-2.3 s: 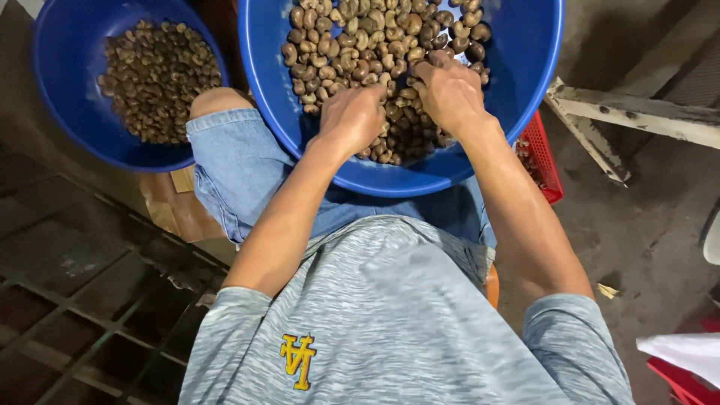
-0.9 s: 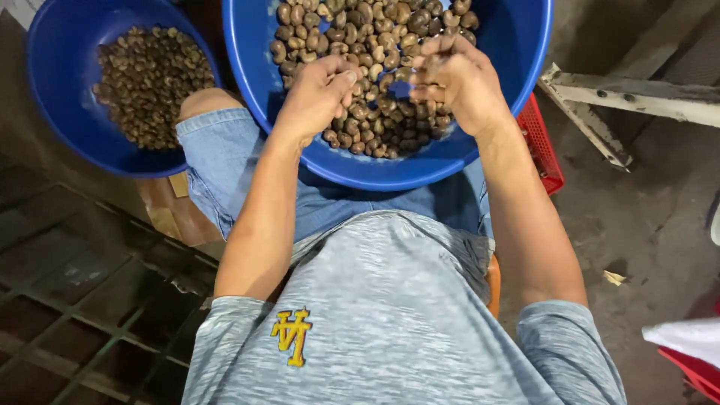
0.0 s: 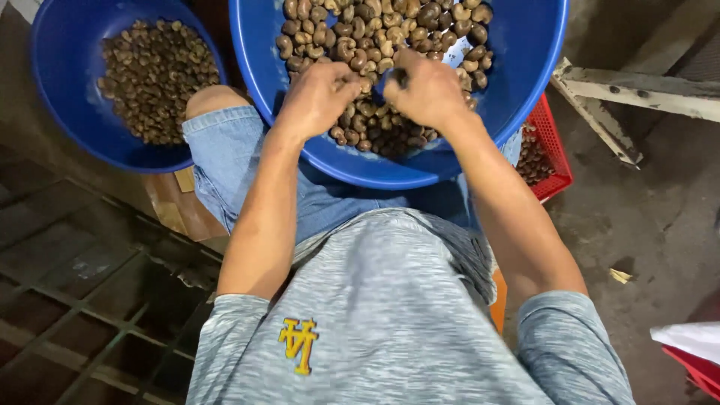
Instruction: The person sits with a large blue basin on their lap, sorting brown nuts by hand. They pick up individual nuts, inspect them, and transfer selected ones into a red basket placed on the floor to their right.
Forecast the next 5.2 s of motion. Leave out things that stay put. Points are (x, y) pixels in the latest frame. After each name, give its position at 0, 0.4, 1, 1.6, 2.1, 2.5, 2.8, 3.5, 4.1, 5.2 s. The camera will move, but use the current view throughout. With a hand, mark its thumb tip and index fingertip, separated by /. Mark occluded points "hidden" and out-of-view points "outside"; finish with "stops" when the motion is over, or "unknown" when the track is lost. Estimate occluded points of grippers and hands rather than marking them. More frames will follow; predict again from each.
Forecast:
handful of brown cashew nuts: (481, 62) (502, 55) hidden hidden (429, 123) (452, 114) (460, 118) hidden hidden (484, 146)
handful of brown cashew nuts: hidden hidden hidden hidden (359, 121) (323, 101) hidden hidden hidden hidden
left hand: (358, 87)/(356, 86) (338, 112)/(336, 115) (342, 114)/(342, 124) (407, 107)/(401, 117) (365, 105)/(382, 100) (323, 74)/(340, 68) (345, 53)/(349, 57) (354, 84)/(347, 60) (337, 85)/(345, 50) (466, 105)/(467, 100)
right hand: (399, 83)/(401, 76) (541, 35)/(498, 27) (402, 115)/(405, 109) (427, 131)/(434, 121) (424, 88)/(434, 116) (452, 84)/(455, 97) (463, 84)/(455, 89) (414, 67)/(413, 58) (392, 65)/(397, 43) (506, 102)/(469, 114)

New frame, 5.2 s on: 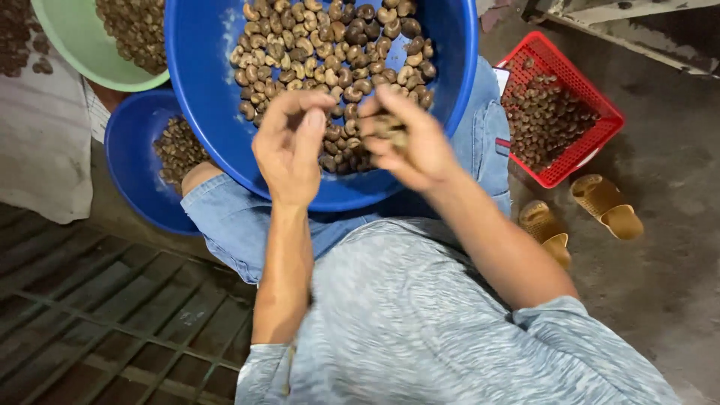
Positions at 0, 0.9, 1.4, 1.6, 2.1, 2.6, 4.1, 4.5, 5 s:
left hand: (316, 112)/(325, 105) (373, 86)/(370, 68) (414, 69)/(416, 53) (425, 68)/(421, 37) (421, 73)/(416, 58) (313, 67)/(325, 69) (255, 98)/(266, 102) (299, 151)/(296, 153) (319, 157)/(323, 144)
right hand: (387, 84)/(367, 107) (564, 136)/(559, 134) (515, 104)/(517, 87) (458, 122)/(469, 99) (452, 118)/(464, 98) (423, 80)/(414, 66) (344, 152)/(324, 142) (357, 116)/(344, 100) (461, 72)/(461, 60)

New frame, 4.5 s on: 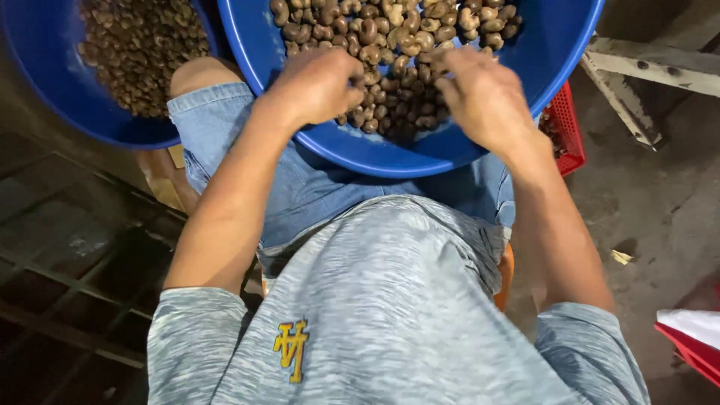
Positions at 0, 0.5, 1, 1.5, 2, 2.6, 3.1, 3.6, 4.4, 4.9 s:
left hand: (348, 96)/(343, 97) (365, 112)/(372, 98) (377, 122)/(405, 107) (379, 108)/(383, 100) (374, 83)/(379, 63) (379, 97)/(387, 101) (399, 88)/(406, 90) (443, 118)/(440, 111) (380, 98)/(380, 91) (392, 118)/(400, 101)
right hand: (445, 84)/(440, 59) (592, 81)/(594, 68) (560, 87)/(564, 70) (421, 130)/(425, 132) (416, 129)/(435, 130) (628, 38)/(580, 30) (588, 54)/(567, 50) (595, 55)/(583, 47) (484, 88)/(490, 89) (485, 86)/(489, 85)

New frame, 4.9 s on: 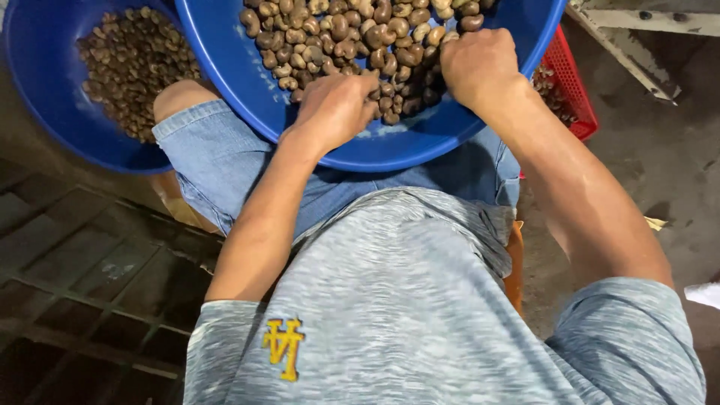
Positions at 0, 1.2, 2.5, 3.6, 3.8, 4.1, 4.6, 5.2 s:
handful of brown cashew nuts: hidden hidden (581, 87) (416, 95) (418, 89) (428, 86) (563, 112) hidden
left hand: (366, 111)/(372, 92) (354, 82)/(348, 67) (392, 118)/(392, 105) (411, 86)/(412, 61) (420, 55)/(411, 54) (443, 57)/(451, 37) (375, 130)/(363, 127) (375, 136)/(365, 131)
right hand: (460, 62)/(465, 61) (408, 82)/(401, 70) (622, 38)/(588, 68) (420, 29)/(387, 69) (430, 24)/(384, 53) (436, 26)/(412, 43) (591, 80)/(574, 85) (552, 130)/(553, 126)

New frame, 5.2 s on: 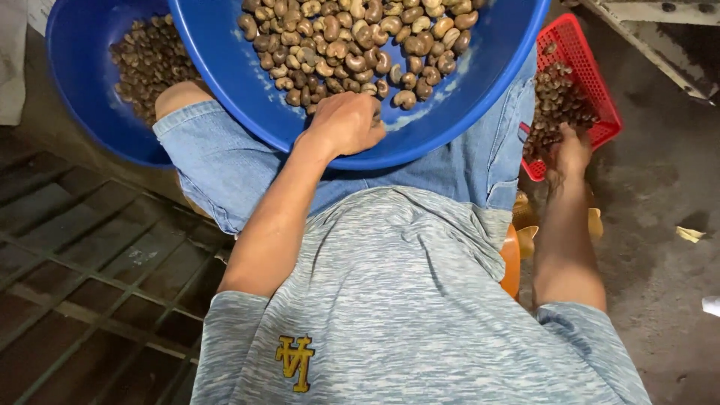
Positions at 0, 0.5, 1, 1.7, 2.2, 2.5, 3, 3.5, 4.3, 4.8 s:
left hand: (373, 131)/(364, 126) (374, 125)/(372, 115) (363, 121)/(357, 126) (312, 85)/(330, 49) (345, 86)/(345, 84) (329, 101)/(332, 109) (343, 110)/(346, 109) (351, 112)/(344, 115) (325, 67)/(325, 82) (333, 104)/(334, 92)
right hand: (567, 126)/(569, 122) (561, 80)/(574, 58) (541, 77)/(552, 49) (475, 69)/(471, 57) (418, 88)/(416, 78) (403, 84)/(391, 66) (402, 71)/(398, 60) (429, 53)/(434, 38) (376, 108)/(380, 108) (433, 41)/(411, 32)

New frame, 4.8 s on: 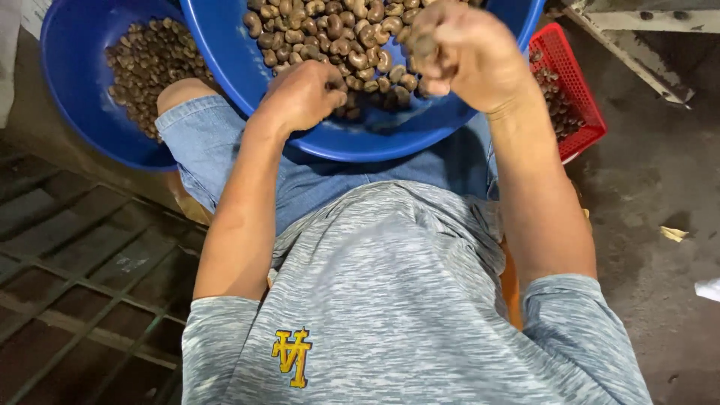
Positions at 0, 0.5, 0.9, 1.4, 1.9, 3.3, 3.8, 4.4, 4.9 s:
handful of brown cashew nuts: (433, 51) (465, 55) hidden hidden hidden hidden hidden hidden hidden
left hand: (338, 101)/(339, 90) (352, 119)/(341, 117) (345, 114)/(335, 106) (336, 102)/(348, 96) (330, 90)/(333, 76) (342, 48)/(345, 17) (352, 39)/(349, 28) (276, 13)/(292, 6) (278, 16)/(292, 21)
right hand: (443, 35)/(421, 27) outside/(449, 22) (397, 87)/(400, 71) (404, 82)/(408, 74) (460, 10)/outside outside outside (414, 71)/(413, 63) (401, 53)/(401, 29)

